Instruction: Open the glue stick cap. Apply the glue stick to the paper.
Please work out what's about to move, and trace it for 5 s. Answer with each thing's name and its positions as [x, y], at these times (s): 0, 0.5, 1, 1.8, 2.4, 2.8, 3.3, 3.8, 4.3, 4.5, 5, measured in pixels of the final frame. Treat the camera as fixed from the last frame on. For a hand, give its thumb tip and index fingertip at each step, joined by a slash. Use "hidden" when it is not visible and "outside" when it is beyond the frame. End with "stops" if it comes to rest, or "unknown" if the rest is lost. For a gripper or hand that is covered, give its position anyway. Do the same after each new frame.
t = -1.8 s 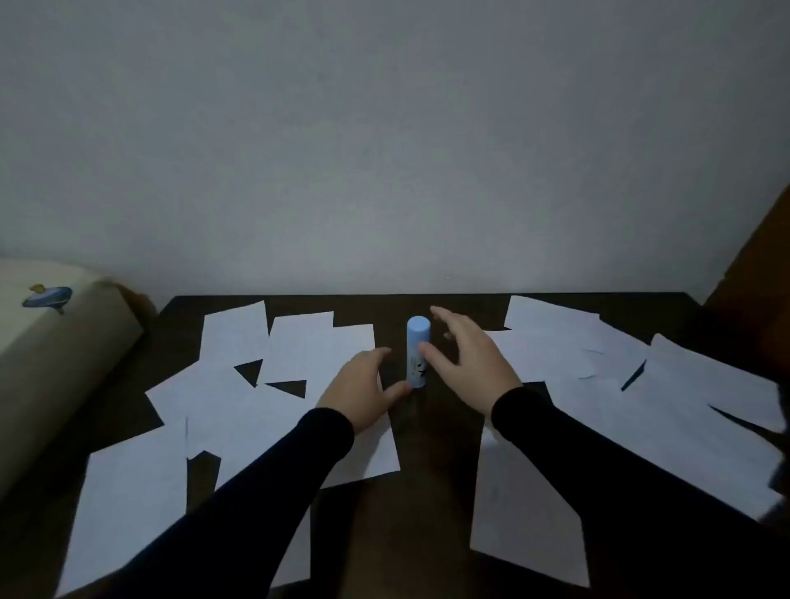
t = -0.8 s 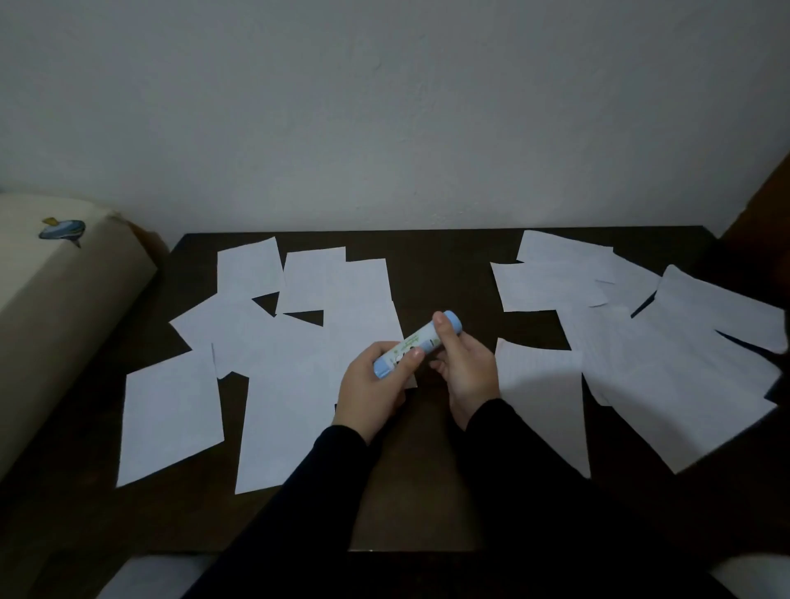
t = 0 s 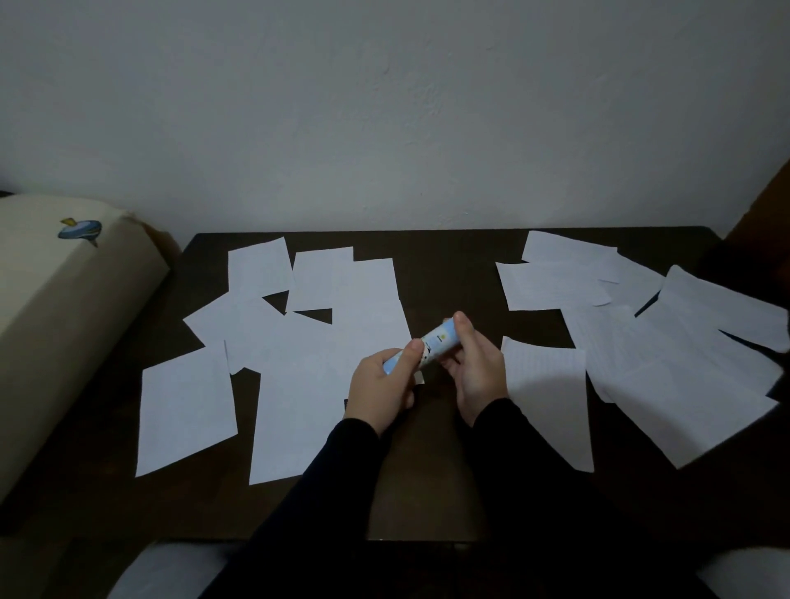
panda-print glue stick: [422, 350] [416, 344] [415, 336] [397, 322] [430, 334] [441, 331] stops
blue glue stick cap: [458, 327] [451, 317] [443, 308] [449, 311] [449, 303] stops
left hand: [415, 336]/[424, 357] [400, 334]/[415, 353] [400, 331]/[413, 344] [379, 332]/[401, 337] [412, 349]/[418, 336] [410, 344]/[417, 352] [403, 342]/[419, 348] [403, 338]/[420, 346] [405, 337]/[414, 338] [406, 341]/[419, 345] [408, 339]/[417, 349]
right hand: [453, 314]/[443, 324] [433, 309]/[428, 322] [432, 304]/[429, 315] [437, 319]/[451, 297] [441, 328]/[430, 318] [450, 322]/[444, 315] [447, 321]/[444, 312] [453, 319]/[453, 313] [451, 319]/[449, 312] stops

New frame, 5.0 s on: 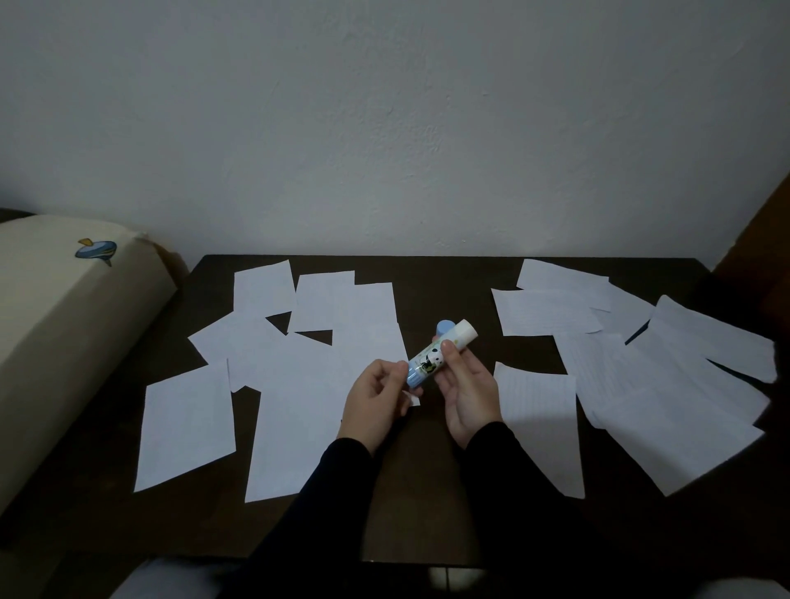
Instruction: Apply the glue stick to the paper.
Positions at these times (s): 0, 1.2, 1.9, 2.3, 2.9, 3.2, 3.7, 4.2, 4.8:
panda-print glue stick: [437, 354] [439, 352] [439, 351] [440, 351] [439, 351] [423, 354] [302, 362] [304, 368] [308, 361]
white paper sheet: [369, 354] [369, 354] [369, 354] [369, 354] [369, 354] [369, 354] [363, 373] [421, 385] [442, 393]
left hand: [404, 361]/[413, 371] [417, 378]/[410, 372] [412, 367]/[410, 360] [419, 378]/[413, 366] [418, 375]/[412, 368] [425, 367]/[424, 365] [339, 398]/[304, 370] [327, 403]/[299, 374] [327, 376]/[302, 369]
right hand: [444, 344]/[443, 333] [446, 345]/[444, 334] [447, 344]/[444, 333] [445, 344]/[446, 336] [444, 344]/[444, 334] [430, 348]/[433, 341] [374, 385]/[385, 354] [467, 397]/[437, 365] [461, 409]/[470, 368]

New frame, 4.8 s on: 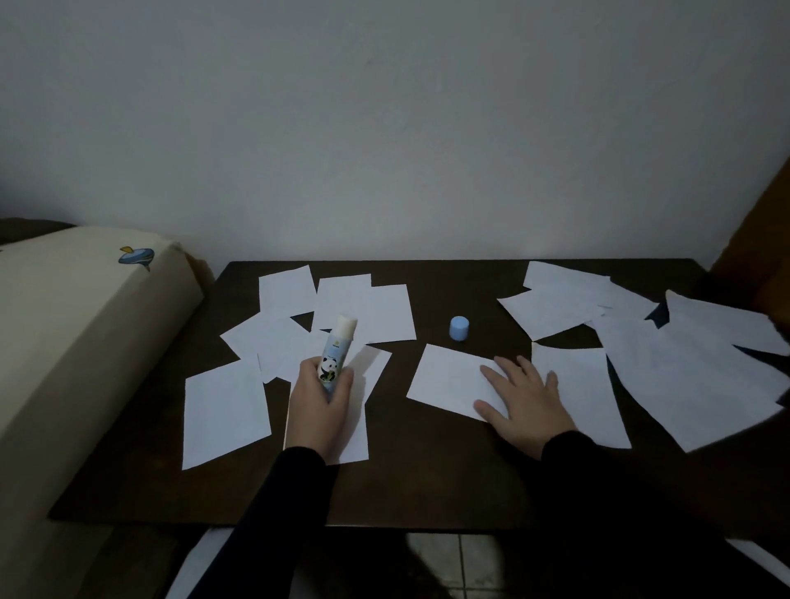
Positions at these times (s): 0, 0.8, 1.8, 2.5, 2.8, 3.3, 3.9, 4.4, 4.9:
panda-print glue stick: [336, 352] [463, 376] [434, 373] [429, 345] [495, 342] [475, 338] [398, 334] [384, 357] [412, 362]
white paper sheet: [458, 382] [479, 398] [468, 394] [469, 395] [445, 387] [480, 397] [464, 390] [461, 372] [456, 372]
left hand: [353, 366]/[330, 360] [480, 382]/[457, 358] [443, 392]/[437, 347] [447, 358]/[427, 335] [499, 360]/[493, 337] [478, 360]/[471, 326] [419, 341]/[389, 325] [405, 362]/[376, 349] [434, 372]/[405, 350]
right hand: [475, 396]/[482, 360] [501, 415]/[494, 375] [498, 423]/[495, 379] [495, 409]/[494, 378] [496, 412]/[500, 376] [494, 412]/[500, 378] [495, 410]/[498, 378] [463, 406]/[487, 396] [482, 398]/[475, 362]

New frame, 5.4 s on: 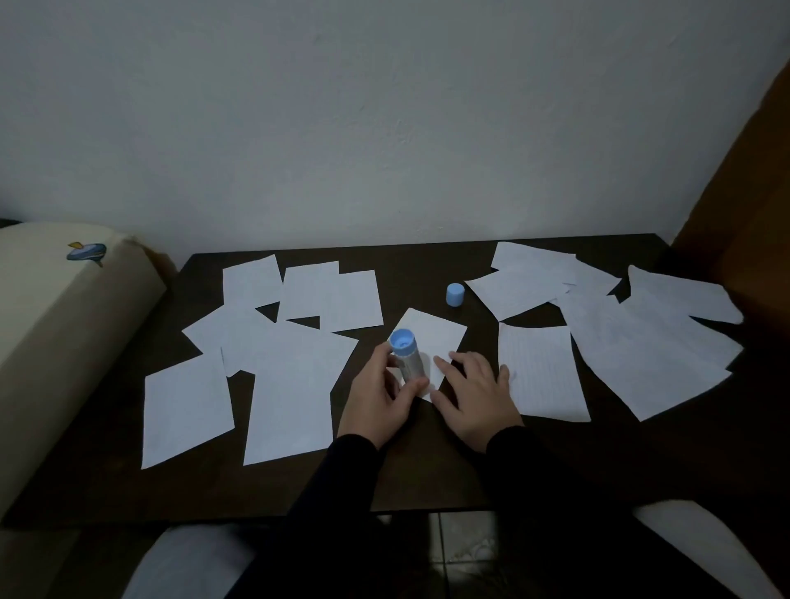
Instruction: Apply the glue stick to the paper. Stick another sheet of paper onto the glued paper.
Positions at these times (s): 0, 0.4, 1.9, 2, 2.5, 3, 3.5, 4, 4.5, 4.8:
panda-print glue stick: [409, 358] [394, 349] [442, 313] [427, 309] [337, 287] [365, 315] stops
white paper sheet: [428, 347] [423, 350] [421, 396] [425, 389] [409, 379] [422, 375] [424, 374] [433, 372] [436, 389] [439, 392]
lined white paper sheet: [542, 371] [542, 371] [542, 371] [542, 371] [542, 371] [542, 371] [542, 371] [537, 364] [518, 362] [482, 348]
left hand: [425, 377]/[400, 340] [401, 366]/[386, 330] [446, 333]/[437, 298] [430, 330]/[420, 295] [350, 288]/[311, 266] [372, 311]/[358, 310] [381, 320]/[350, 302] [426, 391]/[390, 360] [409, 404]/[396, 362] [408, 386]/[398, 352]
right hand: [432, 384]/[436, 351] [431, 385]/[436, 351] [437, 376]/[452, 340] [438, 375]/[452, 342] [438, 374]/[455, 345] [442, 373]/[445, 350] [439, 378]/[443, 347] [509, 372]/[555, 350] [524, 380]/[544, 355] [502, 367]/[501, 336]

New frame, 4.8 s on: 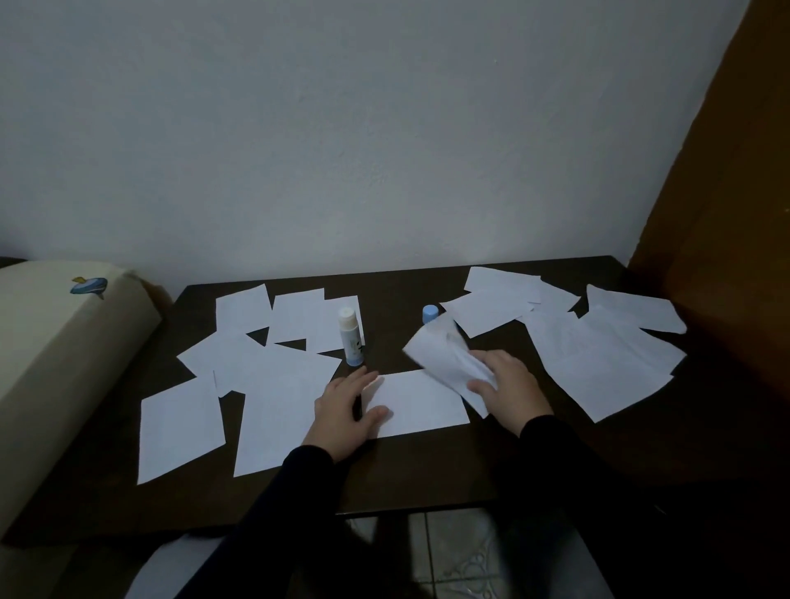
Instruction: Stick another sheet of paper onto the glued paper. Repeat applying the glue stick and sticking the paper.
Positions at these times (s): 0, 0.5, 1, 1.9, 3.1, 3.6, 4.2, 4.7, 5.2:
panda-print glue stick: [351, 337] [351, 337] [351, 337] [351, 337] [351, 337] [351, 337] [346, 342] [270, 366] [226, 373]
white paper sheet: [413, 403] [397, 432] hidden hidden hidden hidden hidden hidden hidden
lined white paper sheet: [449, 361] [403, 387] [414, 394] [413, 399] [417, 394] [413, 394] [418, 413] [422, 425] [422, 425]
left hand: [385, 399]/[377, 368] [368, 385]/[364, 379] [370, 394]/[357, 376] [397, 384]/[386, 361] [413, 392]/[392, 363] [380, 390]/[360, 374] [359, 347]/[344, 343] [287, 370]/[269, 369] [238, 375]/[221, 371]
right hand: [470, 379]/[469, 350] [427, 375]/[451, 332] [454, 376]/[460, 361] [426, 372]/[421, 354] [424, 398]/[431, 366] [427, 397]/[449, 365] [427, 412]/[428, 378] [382, 392]/[380, 357] [294, 384]/[313, 354]

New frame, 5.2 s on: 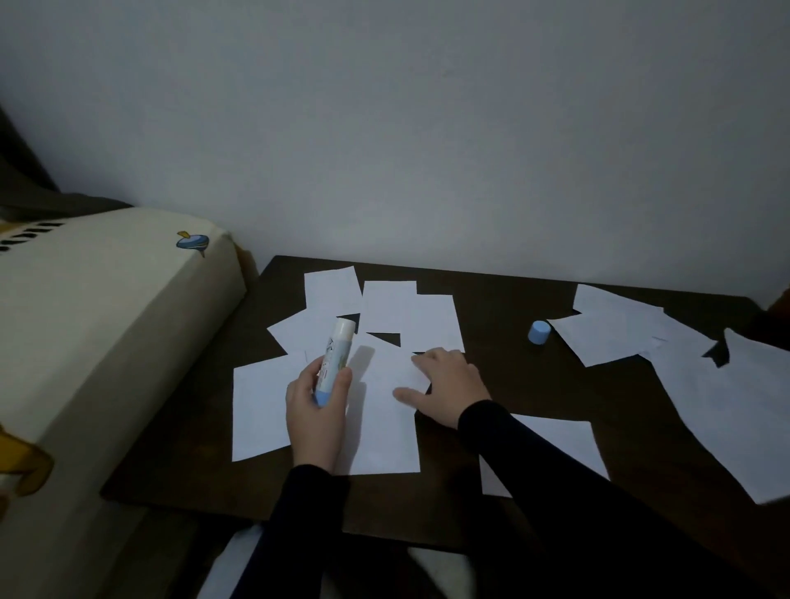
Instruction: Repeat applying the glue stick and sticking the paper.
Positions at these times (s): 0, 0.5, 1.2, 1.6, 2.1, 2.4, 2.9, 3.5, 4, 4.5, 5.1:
panda-print glue stick: [334, 361] [331, 354] [389, 364] [431, 379] [491, 384] [496, 391] [519, 357] [579, 375] [513, 347] [463, 334] [564, 333]
white paper sheet: [378, 417] [372, 418] [515, 367] [552, 376] [555, 370] [556, 368] [579, 375] [556, 364] [577, 374] [563, 366] [554, 364]
left hand: [344, 364]/[323, 356] [341, 355]/[323, 351] [396, 367]/[378, 357] [437, 388]/[422, 369] [497, 395]/[488, 393] [501, 404]/[490, 398] [534, 357]/[515, 346] [591, 381]/[587, 364] [526, 357]/[517, 341] [471, 316]/[456, 316] [568, 352]/[563, 321]
right hand: [396, 384]/[412, 353] [383, 404]/[392, 369] [521, 358]/[550, 340] [559, 382]/[578, 375] [565, 384]/[563, 375] [559, 412]/[560, 380] [569, 402]/[563, 384] [568, 405]/[565, 374] [567, 407]/[564, 374] [563, 408]/[560, 375] [562, 400]/[563, 372]

